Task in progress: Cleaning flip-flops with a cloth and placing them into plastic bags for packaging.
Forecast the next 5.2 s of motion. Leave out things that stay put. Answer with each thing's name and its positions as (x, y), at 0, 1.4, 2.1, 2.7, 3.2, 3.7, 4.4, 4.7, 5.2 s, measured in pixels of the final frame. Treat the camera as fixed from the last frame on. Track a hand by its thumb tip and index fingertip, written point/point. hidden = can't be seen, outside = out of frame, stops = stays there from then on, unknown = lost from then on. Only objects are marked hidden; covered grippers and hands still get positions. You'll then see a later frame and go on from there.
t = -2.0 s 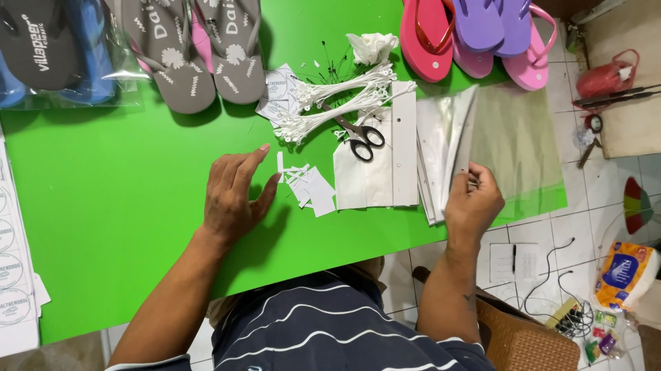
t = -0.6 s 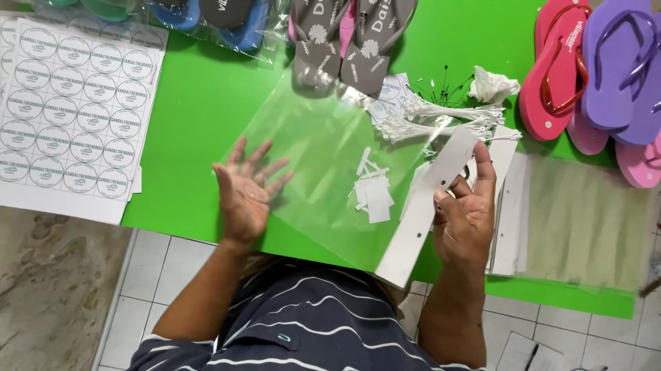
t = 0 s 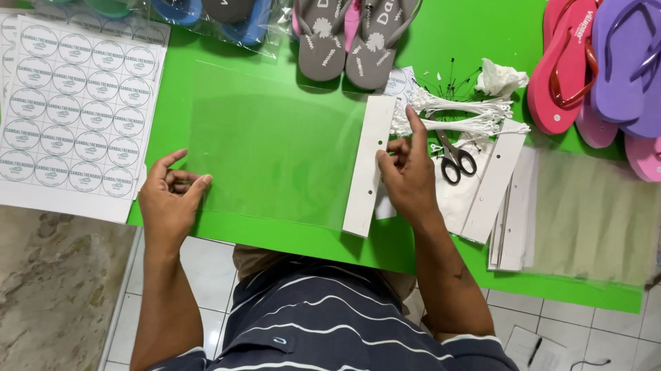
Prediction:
clear plastic bag with white header card: (289, 149) (284, 150) (273, 149) stops
gray Daisy flip-flop (left foot): (323, 35) (323, 35) (323, 35) (323, 35) (334, 10) (328, 7) (350, 18) (366, 19) (369, 22)
gray Daisy flip-flop (right foot): (379, 39) (379, 39) (379, 39) (379, 39) (385, 19) (386, 13) (425, 25) (443, 41) (442, 43)
left hand: (208, 180)/(185, 151) (248, 123)/(220, 82) (303, 63)/(261, 50) (321, 70)/(289, 60) (353, 70)/(331, 58) (349, 67)/(323, 60) (389, 101)/(361, 75) (378, 97)/(361, 83) (387, 109)/(368, 91)
right hand: (387, 153)/(414, 109) (331, 166)/(346, 130) (329, 166)/(344, 135) (399, 109)/(411, 90) (382, 61)/(410, 53) (371, 66)/(409, 47) (392, 92)/(402, 85) (411, 109)/(415, 101) (416, 111)/(417, 103)

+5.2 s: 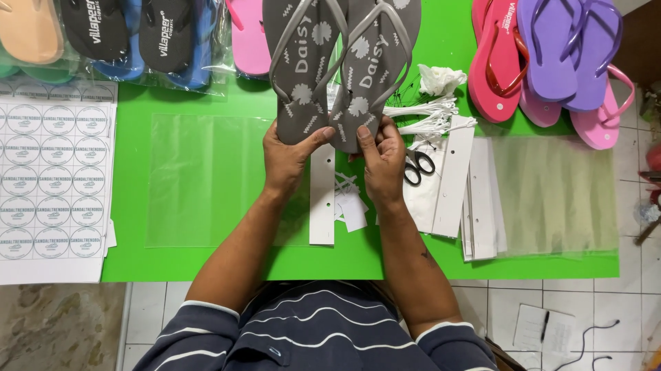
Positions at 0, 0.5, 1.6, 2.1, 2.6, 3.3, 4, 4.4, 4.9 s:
gray Daisy flip-flop (left foot): (301, 54) (311, 58) (385, 102) (384, 112) (469, 113) (498, 151) (429, 150) (411, 157) (396, 163)
gray Daisy flip-flop (right foot): (372, 62) (378, 71) (378, 160) (378, 169) (432, 164) (455, 196) (399, 199) (387, 200) (375, 217)
left hand: (335, 129)/(313, 115) (340, 138)/(321, 125) (322, 117)/(322, 125) (324, 120)/(323, 128) (321, 149)/(314, 142) (332, 172)/(321, 147) (324, 183)/(310, 140) (300, 174)/(294, 131) (313, 182)/(311, 136)
right hand: (361, 126)/(362, 118) (389, 120)/(375, 112) (442, 111)/(442, 109) (438, 123)/(437, 125) (520, 162)/(532, 151) (543, 205)/(546, 187) (477, 190)/(488, 176) (450, 192)/(465, 193) (433, 177)/(441, 184)

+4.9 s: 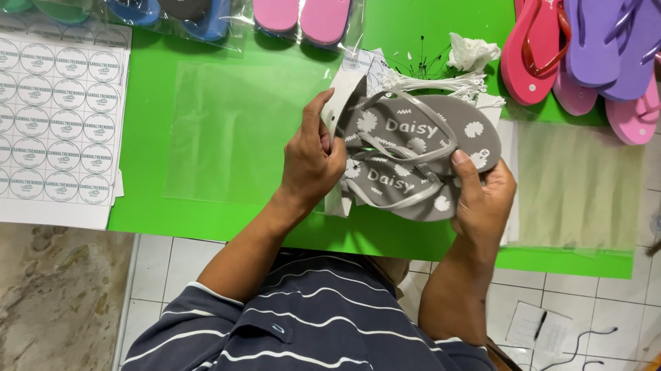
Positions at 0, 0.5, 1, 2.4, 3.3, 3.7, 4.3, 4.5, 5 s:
clear plastic bag with white header card: (258, 134) (263, 113) (258, 115) (285, 141) (289, 138) (285, 137) (277, 137) stops
gray Daisy flip-flop (left foot): (418, 128) (356, 126) (337, 127) (261, 112) (267, 114) (266, 117) (260, 114) stops
gray Daisy flip-flop (right foot): (390, 183) (338, 173) (318, 167) (250, 163) (260, 168) stops
left hand: (328, 145)/(330, 93) (326, 157)/(327, 108) (307, 186)/(314, 141) (196, 114)/(179, 83) (206, 125)/(204, 103) (204, 127)/(201, 105) (219, 134)/(202, 105) (220, 134)/(203, 105) (224, 136)/(201, 103)
right hand: (457, 146)/(464, 154) (389, 153)/(398, 150) (371, 164)/(379, 152) (303, 153)/(317, 160) (299, 159)/(305, 136) (316, 183)/(317, 134) (318, 137)/(322, 145) (314, 135)/(318, 146) (319, 143)/(324, 157)

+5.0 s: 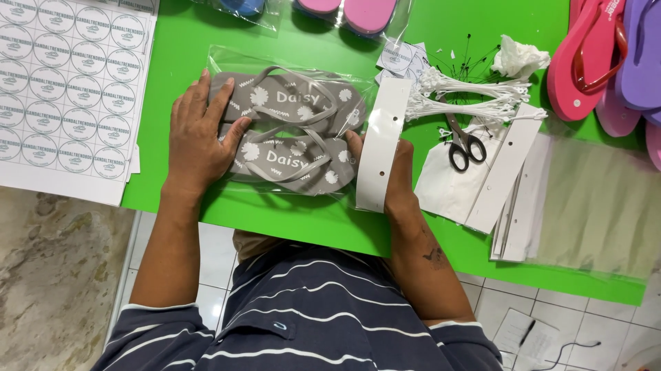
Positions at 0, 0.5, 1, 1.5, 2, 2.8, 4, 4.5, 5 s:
small square paper logo label: hidden hidden hidden hidden hidden hidden (422, 62) (326, 35) (305, 37)
left hand: (251, 120)/(230, 82) (247, 117)/(230, 81) (243, 118)/(228, 77) (246, 118)/(214, 76) (188, 107)/(176, 100) (268, 65)/(260, 46) (420, 80)/(424, 48) (379, 77)/(393, 29) (302, 36)/(278, 29)
right hand: (349, 137)/(352, 153) (347, 134)/(360, 133) (349, 133)/(373, 127) (347, 133)/(355, 136) (383, 114)/(370, 133) (388, 127)/(391, 155) (447, 116)/(437, 129) (450, 103)/(445, 110) (439, 104)/(434, 112)

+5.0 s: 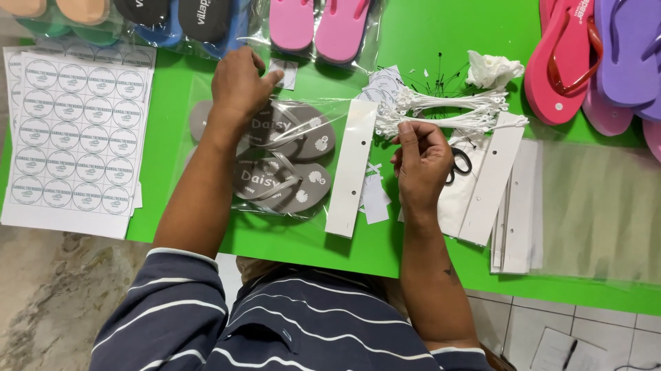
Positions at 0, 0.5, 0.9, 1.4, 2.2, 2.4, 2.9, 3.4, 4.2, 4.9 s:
clear plastic bag with white header card: (273, 157) (273, 157) (273, 157) (273, 157) (273, 157) (275, 156) (271, 157) (271, 158) (285, 157) (324, 161)
gray Daisy flip-flop (left foot): (264, 128) (264, 128) (264, 128) (264, 128) (264, 128) (264, 128) (264, 128) (264, 128) (264, 128) (286, 169)
gray Daisy flip-flop (right foot): (260, 183) (260, 183) (260, 183) (260, 183) (260, 183) (260, 183) (260, 183) (260, 183) (260, 183) (332, 196)
small square paper logo label: (283, 74) (291, 78) (352, 123) (398, 167) (323, 170) (324, 167) (324, 167) (324, 167) (324, 167) (349, 137)
left hand: (282, 74)/(260, 69) (288, 81)/(275, 71) (348, 130)/(341, 99) (241, 144)/(221, 124) (226, 169)/(195, 141) (223, 169)/(195, 141) (187, 166)/(168, 149) (202, 165)/(192, 151) (330, 112)/(326, 73) (305, 79)/(306, 87)
right hand: (405, 124)/(403, 132) (395, 127)/(392, 134) (378, 136)/(380, 128) (411, 175)/(408, 183) (334, 165)/(339, 181) (378, 153)/(366, 177) (337, 164)/(342, 172) (344, 170)/(338, 172) (370, 149)/(366, 136) (408, 129)/(412, 112)

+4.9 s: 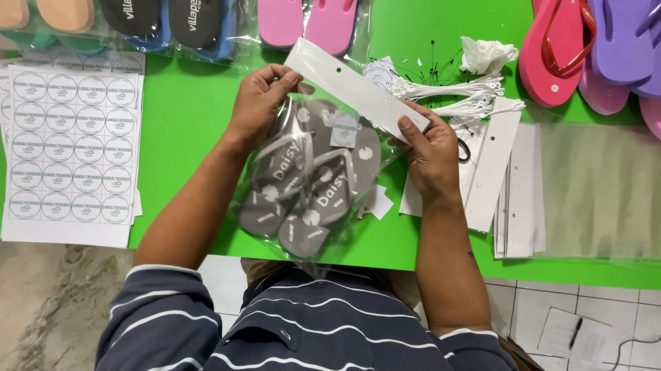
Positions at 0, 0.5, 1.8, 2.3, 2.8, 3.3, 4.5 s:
clear plastic bag with white header card: (320, 157) (348, 168) (350, 171) (349, 167) (351, 165) (350, 174) (385, 136)
gray Daisy flip-flop (left foot): (283, 167) (319, 185) (318, 186) (319, 186) (318, 187) (316, 192) (347, 139)
gray Daisy flip-flop (right foot): (330, 192) (373, 187) (371, 191) (372, 190) (372, 193) (369, 196) (396, 167)
small square paper logo label: (344, 131) (359, 127) (362, 131) (363, 132) (361, 137) (361, 143) (420, 95)
left hand: (296, 75)/(298, 83) (304, 96)/(308, 99) (312, 94)/(311, 103) (299, 90)/(309, 115) (308, 93)/(311, 98) (305, 100)/(309, 109) (346, 203)/(338, 202)
right hand: (402, 120)/(405, 102) (408, 113)/(412, 112) (413, 106)/(406, 121) (426, 106)/(406, 116) (423, 108)/(411, 120) (415, 112)/(394, 126) (508, 113)/(471, 101)

